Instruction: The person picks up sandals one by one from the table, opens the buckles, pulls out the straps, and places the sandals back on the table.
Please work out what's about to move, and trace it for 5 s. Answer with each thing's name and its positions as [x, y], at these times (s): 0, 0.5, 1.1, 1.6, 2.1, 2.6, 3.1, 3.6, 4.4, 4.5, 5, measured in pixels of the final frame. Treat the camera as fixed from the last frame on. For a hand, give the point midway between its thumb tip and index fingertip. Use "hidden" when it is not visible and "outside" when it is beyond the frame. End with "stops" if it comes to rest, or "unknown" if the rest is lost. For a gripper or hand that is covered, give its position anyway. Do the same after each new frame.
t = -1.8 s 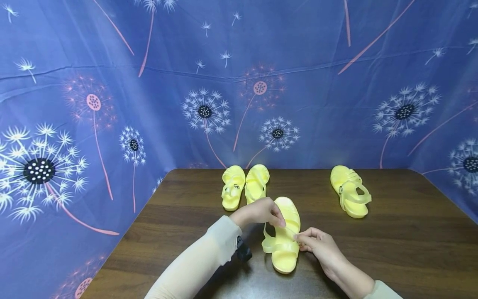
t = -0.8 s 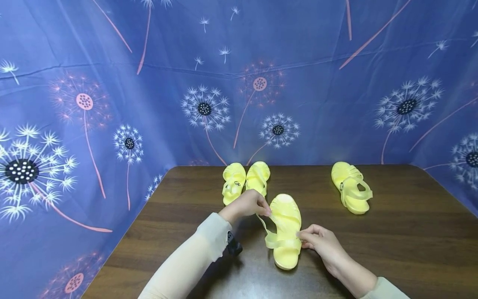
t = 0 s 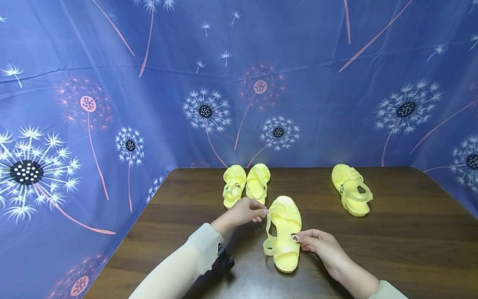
yellow buckle sandal: [286, 234] [286, 234] [286, 234] [285, 234] [288, 229] [294, 217] [297, 207] [302, 199] [309, 192] stops
left hand: [272, 213] [265, 216] [267, 235] [277, 244] [284, 240] [291, 228] [295, 218] [301, 209] [310, 201] stops
right hand: [302, 239] [310, 233] [307, 239] [301, 245] [301, 239] [306, 226] [311, 216] [319, 206] [327, 198] stops

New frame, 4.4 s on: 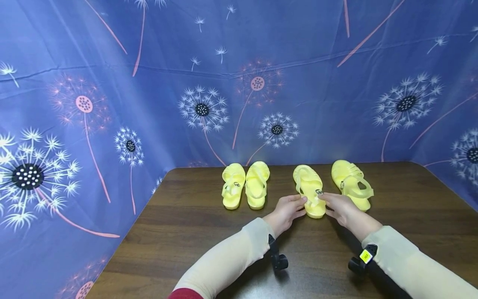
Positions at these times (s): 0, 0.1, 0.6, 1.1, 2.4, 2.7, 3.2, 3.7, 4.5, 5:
left hand: [311, 199] [311, 198] [312, 197] [313, 197] [319, 182] [336, 185] [354, 195] [354, 198] stops
right hand: [329, 196] [329, 196] [329, 194] [329, 195] [341, 187] [350, 184] [374, 175] unknown

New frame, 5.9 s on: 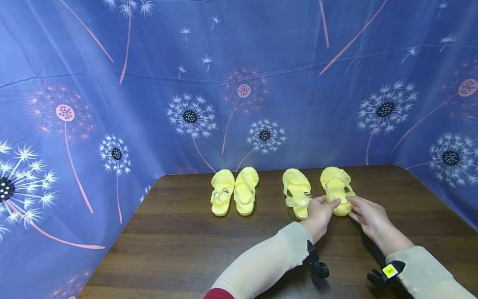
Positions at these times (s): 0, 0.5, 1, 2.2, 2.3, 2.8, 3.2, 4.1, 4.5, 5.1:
yellow buckle sandal: [337, 190] [333, 187] [323, 187] [282, 198] [279, 201] [272, 207] [270, 212] [268, 230] [272, 235] [271, 238]
left hand: [343, 201] [338, 198] [329, 198] [286, 213] [284, 216] [277, 222] [274, 228] [273, 248] [277, 256] [275, 259]
right hand: [357, 198] [354, 195] [343, 194] [303, 209] [300, 211] [293, 218] [289, 223] [287, 241] [291, 248] [292, 250]

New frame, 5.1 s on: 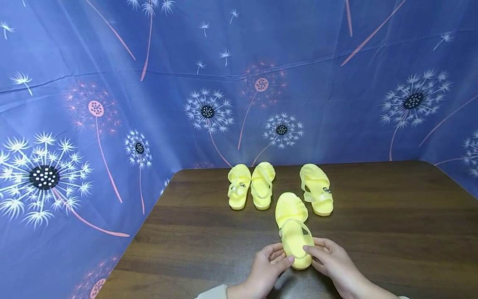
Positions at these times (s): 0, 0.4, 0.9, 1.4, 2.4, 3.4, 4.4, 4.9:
left hand: [295, 254] [288, 244] [288, 241] [287, 241] [288, 241] [289, 247] [289, 244] [286, 251]
right hand: [312, 245] [313, 240] [304, 217] [284, 227] [290, 236] stops

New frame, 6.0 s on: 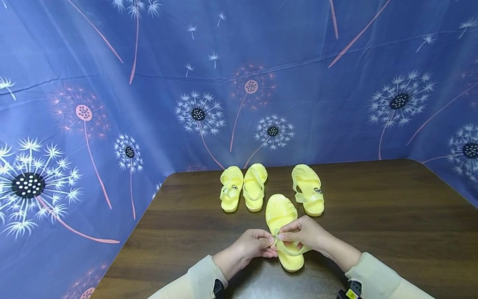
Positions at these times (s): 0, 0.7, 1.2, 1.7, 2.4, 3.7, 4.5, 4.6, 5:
left hand: [282, 244] [281, 252] [280, 246] [280, 245] [280, 233] [274, 228] [282, 238] stops
right hand: [283, 239] [282, 238] [282, 239] [281, 239] [280, 239] [280, 239] [282, 226] [283, 223] [283, 219]

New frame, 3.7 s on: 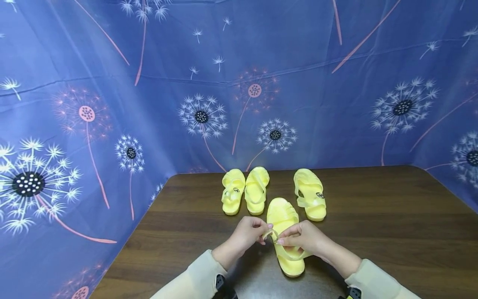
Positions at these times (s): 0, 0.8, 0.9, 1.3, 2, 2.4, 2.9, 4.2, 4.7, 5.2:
left hand: [276, 232] [285, 243] stops
right hand: [283, 244] [285, 231] [285, 228] [286, 224] [284, 236] [284, 238] [285, 239] [287, 234] [288, 230] [285, 235]

